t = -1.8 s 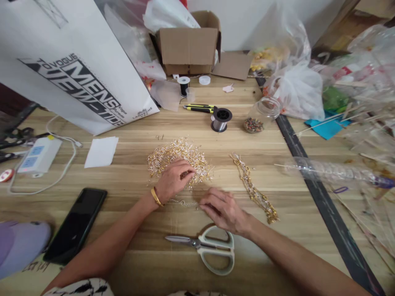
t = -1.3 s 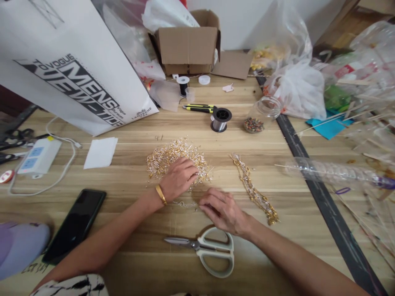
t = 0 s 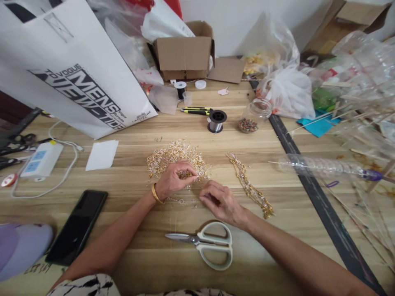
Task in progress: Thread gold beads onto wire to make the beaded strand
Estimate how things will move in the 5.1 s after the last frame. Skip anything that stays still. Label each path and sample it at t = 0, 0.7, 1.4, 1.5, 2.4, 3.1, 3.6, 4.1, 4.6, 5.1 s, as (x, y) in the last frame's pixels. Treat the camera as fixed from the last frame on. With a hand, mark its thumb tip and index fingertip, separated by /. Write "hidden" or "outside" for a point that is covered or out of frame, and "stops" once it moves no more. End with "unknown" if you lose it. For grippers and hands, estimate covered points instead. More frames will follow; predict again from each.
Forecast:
small bead: (198, 176) (198, 178) (201, 183) (201, 183) (200, 184) (200, 186) (200, 187) (201, 188) (200, 185) (199, 186)
left hand: (198, 177)/(198, 178) (199, 180)/(199, 177) (201, 188)/(200, 183) (201, 187)/(200, 183) (199, 188)/(199, 185) (200, 189)/(200, 187) (200, 190)/(200, 188) (202, 191)/(200, 189) (200, 188)/(198, 186) (201, 188)/(198, 186)
right hand: (202, 198)/(201, 200) (205, 191)/(206, 193) (205, 191)/(206, 192) (205, 191)/(205, 192) (204, 192)/(204, 194) stops

